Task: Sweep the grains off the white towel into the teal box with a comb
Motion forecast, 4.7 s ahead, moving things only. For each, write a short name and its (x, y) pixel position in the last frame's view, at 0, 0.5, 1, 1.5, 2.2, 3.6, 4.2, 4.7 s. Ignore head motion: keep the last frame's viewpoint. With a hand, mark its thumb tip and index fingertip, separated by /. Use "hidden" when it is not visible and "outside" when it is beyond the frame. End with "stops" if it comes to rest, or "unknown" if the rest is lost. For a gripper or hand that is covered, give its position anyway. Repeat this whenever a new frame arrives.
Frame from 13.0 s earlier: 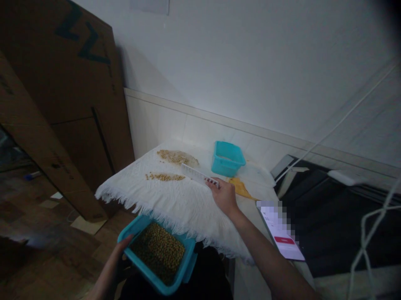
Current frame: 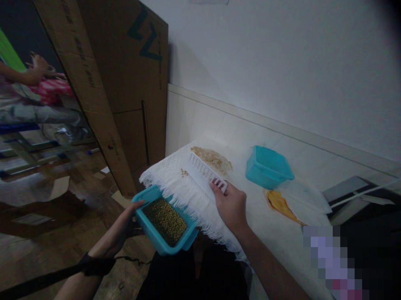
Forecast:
teal plastic box with beans: (165, 221) (161, 213) (159, 207) (158, 211) (163, 214) (165, 218) stops
white plastic comb: (206, 172) (193, 166) (184, 168) (194, 171) (191, 171) (198, 163) (188, 174) (203, 166)
small cluster of yellow grains: (184, 172) (181, 173) (175, 173) (177, 174) (181, 175) (186, 172) (178, 180) (189, 170)
left hand: (146, 199)/(151, 205) (145, 188)/(148, 197) (141, 182)/(147, 191) (139, 188)/(143, 195) (144, 189)/(150, 196) (146, 194)/(153, 199) stops
right hand: (212, 183)/(211, 187) (198, 171)/(197, 177) (191, 176)/(188, 178) (202, 180)/(199, 179) (200, 178)/(196, 179) (203, 169)/(202, 174) (196, 181)/(193, 184) (210, 174)/(208, 175)

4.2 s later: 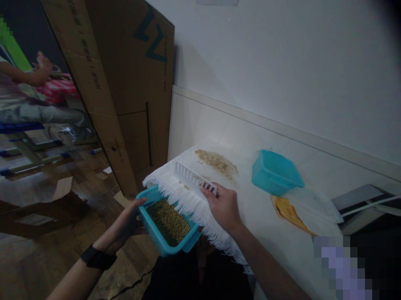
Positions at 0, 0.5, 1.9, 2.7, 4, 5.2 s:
white plastic comb: (195, 180) (211, 172) (208, 175) (200, 176) (207, 195) (220, 179)
small cluster of yellow grains: (185, 186) (195, 176) (193, 180) (187, 183) (186, 186) (203, 179)
right hand: (203, 188)/(199, 191) (218, 180)/(215, 181) (214, 184)/(212, 184) (207, 185)/(204, 186) (217, 205)/(210, 201) (227, 188)/(224, 191)

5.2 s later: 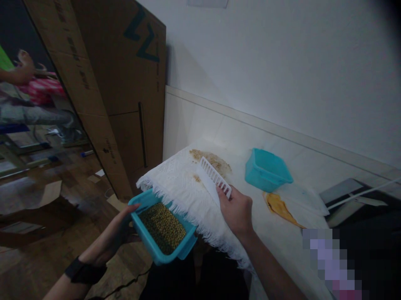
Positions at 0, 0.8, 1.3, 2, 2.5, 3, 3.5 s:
white plastic comb: (213, 178) (207, 181) (204, 182) (202, 186) (200, 187) (197, 188) (208, 199)
small cluster of yellow grains: (197, 178) (191, 182) (188, 185) (186, 187) (183, 189) stops
right hand: (220, 187)/(218, 189) (215, 189)/(211, 189) (212, 191)/(208, 190) (212, 193)/(206, 192) (210, 195)/(204, 194) (207, 195)/(202, 194) (217, 210)/(211, 208)

